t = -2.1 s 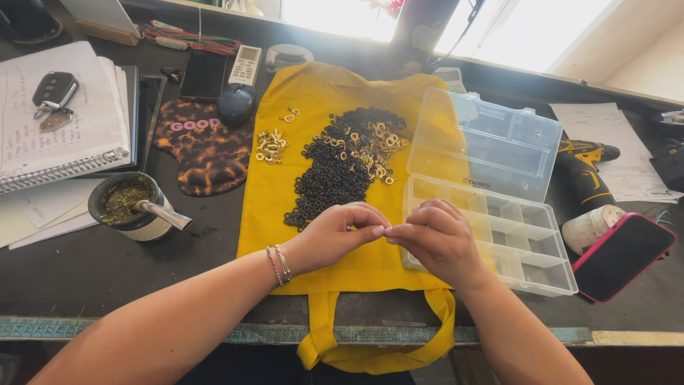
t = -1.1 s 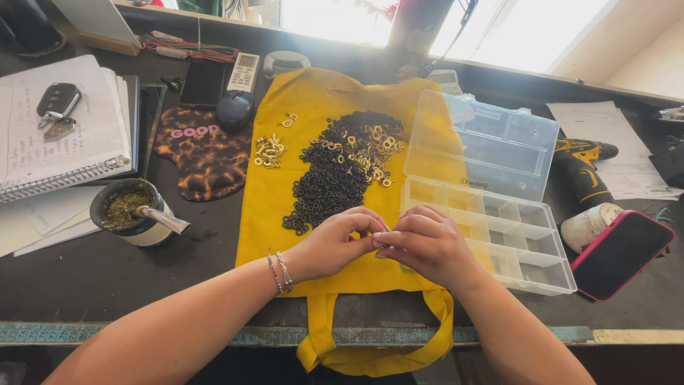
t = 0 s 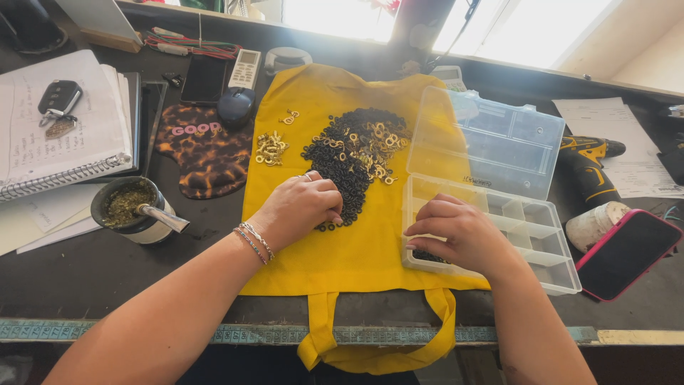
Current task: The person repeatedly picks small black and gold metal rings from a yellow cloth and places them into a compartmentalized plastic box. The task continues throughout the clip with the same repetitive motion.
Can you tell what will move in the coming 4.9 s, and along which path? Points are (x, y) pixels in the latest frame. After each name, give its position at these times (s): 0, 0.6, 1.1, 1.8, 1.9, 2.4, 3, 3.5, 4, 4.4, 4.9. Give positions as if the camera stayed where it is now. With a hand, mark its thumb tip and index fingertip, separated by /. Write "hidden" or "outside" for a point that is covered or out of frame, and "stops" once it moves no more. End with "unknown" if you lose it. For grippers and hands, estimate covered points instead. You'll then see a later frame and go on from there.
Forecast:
left hand: (341, 215)/(332, 209) (341, 215)/(332, 215) (349, 219)/(337, 216) (344, 217)/(339, 216) (348, 215)/(342, 212) (378, 232)/(384, 231) (337, 227)/(331, 226) (380, 240)/(388, 223) (336, 232)/(336, 226) (342, 219)/(338, 218) (383, 237)/(385, 229)
right hand: (408, 245)/(409, 237) (408, 245)/(405, 236) (405, 247)/(403, 239) (407, 245)/(404, 237) (405, 242)/(403, 235) (390, 236)/(390, 231) (423, 236)/(423, 229) (382, 246)/(382, 234) (424, 239)/(424, 235) (422, 233)/(421, 228) (387, 238)/(388, 235)

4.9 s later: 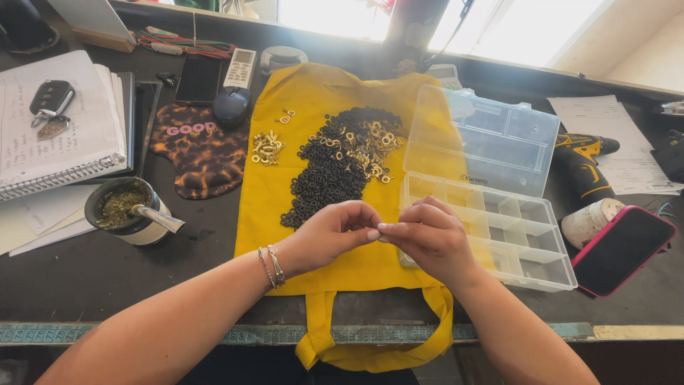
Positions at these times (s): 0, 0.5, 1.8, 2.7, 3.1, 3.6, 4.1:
small black ring: hidden hidden (373, 277) (375, 277) (379, 231) (411, 230) hidden
left hand: (381, 236)/(383, 227) (344, 223)/(344, 215) (374, 224)/(376, 220) (380, 276)/(375, 274) (380, 237)/(380, 238) (349, 211)/(358, 208) (351, 218)/(346, 215)
right hand: (385, 236)/(386, 233) (426, 243)/(423, 239) (383, 220)/(382, 221) (428, 225)/(426, 222) (384, 256)/(386, 236) (412, 231)/(414, 229) (424, 235)/(422, 232)

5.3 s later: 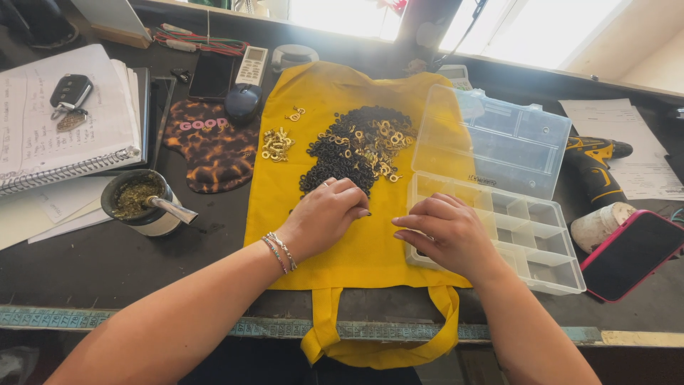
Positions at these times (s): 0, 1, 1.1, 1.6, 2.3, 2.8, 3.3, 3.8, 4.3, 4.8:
small black ring: (369, 213) (437, 237) hidden hidden hidden hidden hidden hidden hidden hidden
small black ring: hidden hidden hidden hidden hidden hidden (344, 223) (381, 229) (438, 238) hidden
small black ring: hidden hidden hidden hidden hidden hidden hidden hidden (367, 219) (390, 231)
left hand: (367, 209)/(361, 209) (359, 214)/(356, 210) (361, 213)/(356, 211) (386, 225)/(388, 226) (329, 201)/(328, 197) (308, 229)/(311, 224) (347, 220)/(340, 219) (380, 228)/(385, 228) (363, 216)/(365, 219) (388, 231)/(390, 233)
right hand: (400, 233)/(398, 226) (443, 235)/(442, 231) (436, 238)/(434, 226) (390, 235)/(388, 227) (441, 244)/(432, 241) (426, 239)/(421, 233) (418, 236)/(416, 232) (386, 235)/(385, 227) (440, 247)/(433, 237) (391, 240)/(392, 228)

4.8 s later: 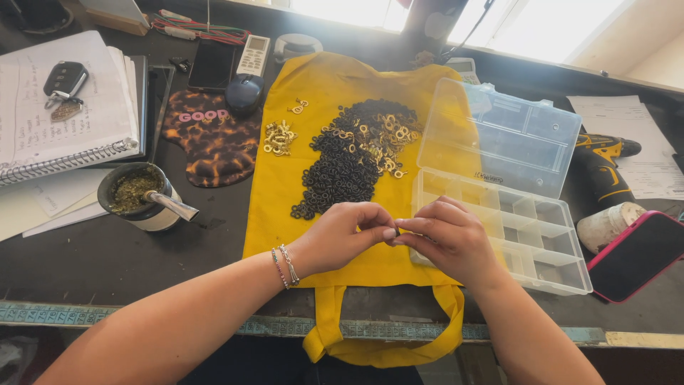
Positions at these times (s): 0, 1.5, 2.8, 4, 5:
left hand: (395, 231)/(396, 233) (338, 231)/(341, 210) (351, 224)/(355, 220) (359, 223)/(353, 213) (349, 206)/(347, 205)
right hand: (398, 239)/(398, 228) (439, 237)/(430, 229) (433, 238)/(432, 236) (412, 241)/(411, 237) (409, 244)/(409, 239)

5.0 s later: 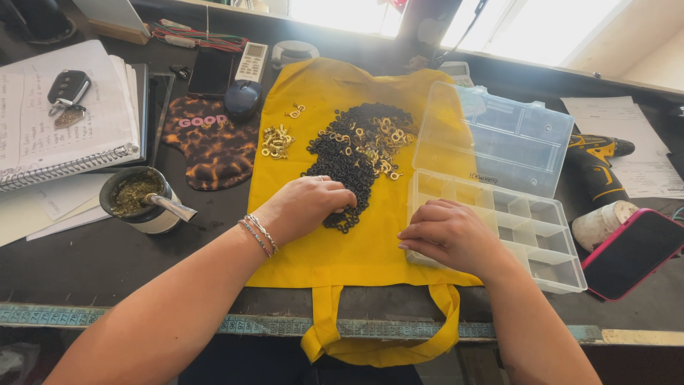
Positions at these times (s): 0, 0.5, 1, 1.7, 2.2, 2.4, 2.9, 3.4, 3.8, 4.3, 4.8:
left hand: (345, 207)/(343, 207) (359, 209)/(370, 186) (363, 223)/(371, 208) (353, 214)/(347, 213) (389, 235)/(386, 235) (373, 235)/(367, 223) (349, 225)/(343, 222) (374, 219)/(376, 203) (381, 221)/(388, 210) (323, 226)/(326, 223) (384, 233)/(380, 227)
right hand: (404, 244)/(403, 238) (399, 237)/(394, 227) (405, 236)/(404, 232) (419, 228)/(419, 219) (387, 243)/(387, 238) (407, 241)/(407, 237) (439, 251)/(436, 242) (393, 234)/(395, 225) (394, 230)/(394, 224) (435, 253)/(429, 237) (387, 242)/(389, 227)

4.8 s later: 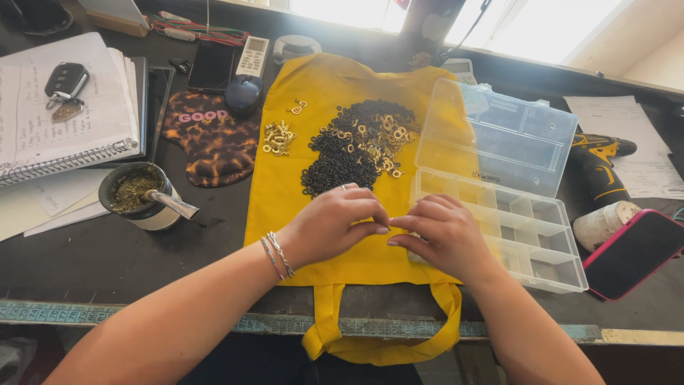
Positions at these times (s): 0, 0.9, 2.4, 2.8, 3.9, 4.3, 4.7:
small black ring: hidden hidden hidden hidden hidden (391, 225) (444, 231)
left hand: (387, 231)/(382, 225) (321, 220)/(327, 216) (336, 223)/(335, 220) (337, 209)/(330, 201) (366, 208)/(375, 187) (392, 231)/(398, 215) (336, 200)/(338, 194)
right hand: (389, 240)/(391, 225) (431, 246)/(427, 235) (436, 234)/(439, 232) (426, 231)/(429, 229) (408, 230)/(410, 222) (392, 234)/(392, 228) (440, 234)/(445, 235)

